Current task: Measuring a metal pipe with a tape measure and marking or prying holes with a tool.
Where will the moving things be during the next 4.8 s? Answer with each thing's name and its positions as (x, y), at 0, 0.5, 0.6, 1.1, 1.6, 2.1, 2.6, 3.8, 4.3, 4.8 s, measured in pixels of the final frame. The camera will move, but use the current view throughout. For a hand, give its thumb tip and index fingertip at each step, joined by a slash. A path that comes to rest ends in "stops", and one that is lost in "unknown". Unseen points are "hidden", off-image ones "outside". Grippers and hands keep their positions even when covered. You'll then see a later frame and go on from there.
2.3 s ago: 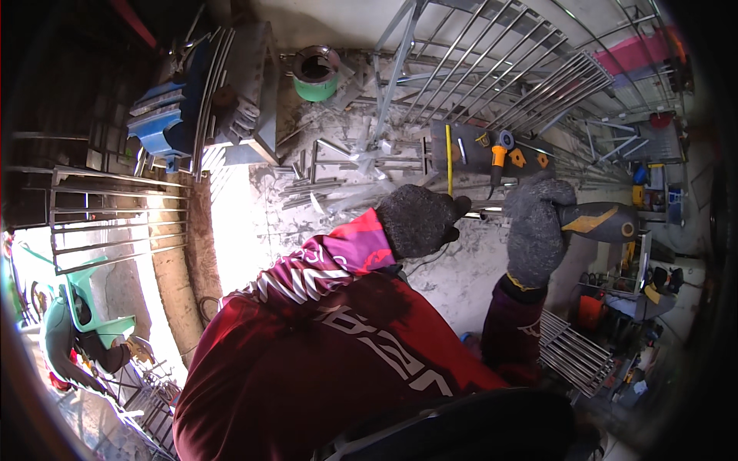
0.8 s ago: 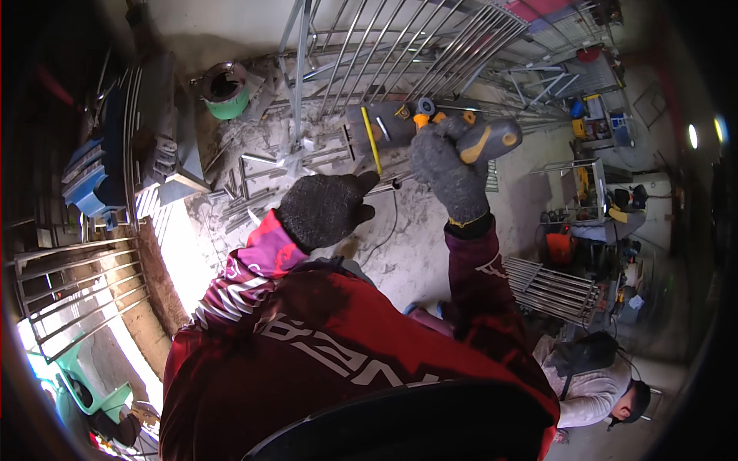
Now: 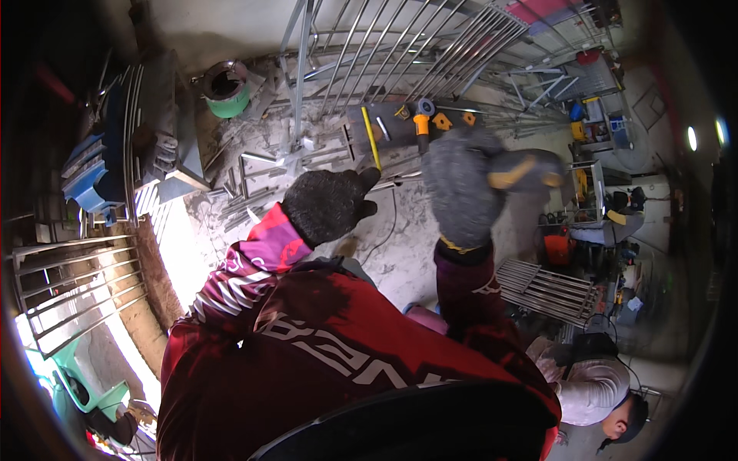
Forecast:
hand tool with gray and yellow handle: (519, 172) (523, 129) (482, 130) (517, 139) (482, 136) (486, 126) (516, 158) (406, 163) (444, 139) (427, 165)
shiny steel pipe: (404, 176) (407, 170) (390, 174) (405, 164) (386, 167) (398, 166) (388, 160) (449, 149) (360, 182) (350, 184)
left hand: (369, 208)/(372, 172) (368, 209)/(374, 172) (364, 205)/(368, 169) (366, 203)/(369, 166) (365, 196)/(369, 160) (363, 199)/(369, 161) (358, 191)/(358, 148) (341, 195)/(344, 180) stops
right hand: (494, 148)/(478, 137) (503, 128)/(487, 118) (477, 115)/(465, 112) (492, 119)/(490, 138) (465, 133)/(452, 125) (459, 118)/(450, 122) (491, 133)/(487, 133) (420, 153)/(404, 142) (379, 167)/(384, 154) (421, 148)/(410, 147)

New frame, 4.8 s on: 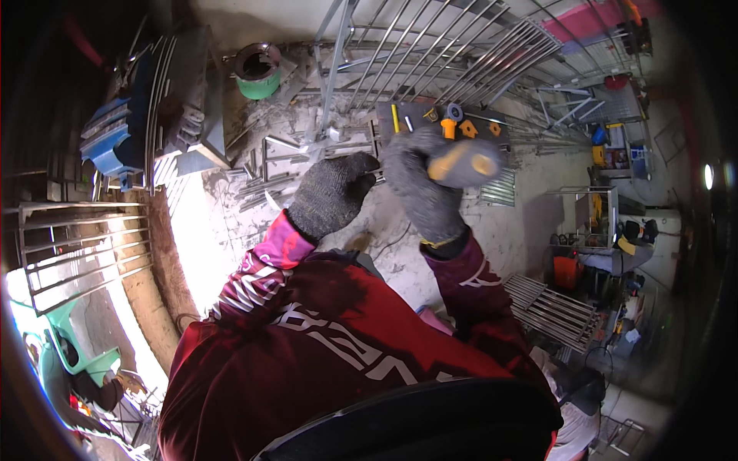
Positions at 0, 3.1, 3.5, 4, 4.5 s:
hand tool with gray and yellow handle: (461, 164) (501, 192) (497, 188) (523, 139) (484, 178)
shiny steel pipe: (381, 175) (394, 178) (394, 181) (408, 179) (389, 183)
right hand: (457, 147)/(447, 144) (479, 158)/(471, 164) (474, 156)/(474, 165) (488, 139)/(487, 146) (468, 167)/(461, 167)

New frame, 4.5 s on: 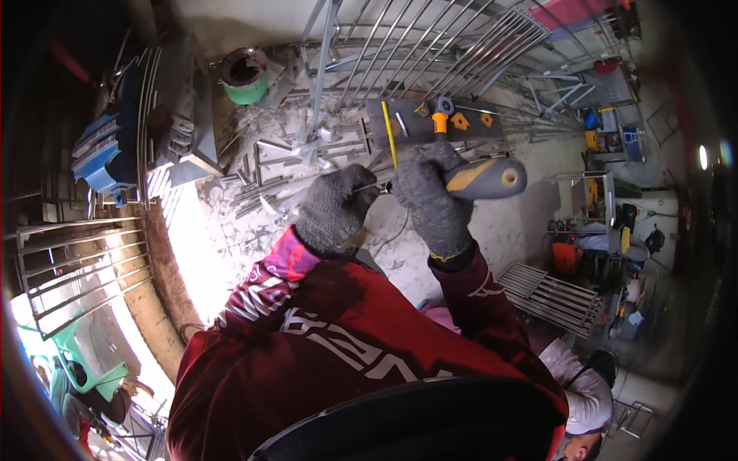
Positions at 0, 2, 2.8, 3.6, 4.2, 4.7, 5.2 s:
hand tool with gray and yellow handle: (482, 180) (518, 253) (436, 173) (444, 122) (548, 194) (479, 113) (446, 201)
shiny steel pipe: (386, 187) (367, 186) hidden (364, 188) (393, 167) (374, 181) (442, 162)
left hand: (375, 193)/(371, 184) (372, 197)/(376, 176) (381, 190)/(381, 170) (378, 189)/(380, 176) (367, 184)/(376, 166) (379, 192)/(383, 176) (375, 207)/(383, 186)
right hand: (465, 169)/(459, 169) (461, 175)/(460, 181) (410, 157)/(415, 154) (424, 123)/(391, 110) (449, 147)/(456, 158) (438, 116)/(433, 135) (395, 171)/(400, 175)

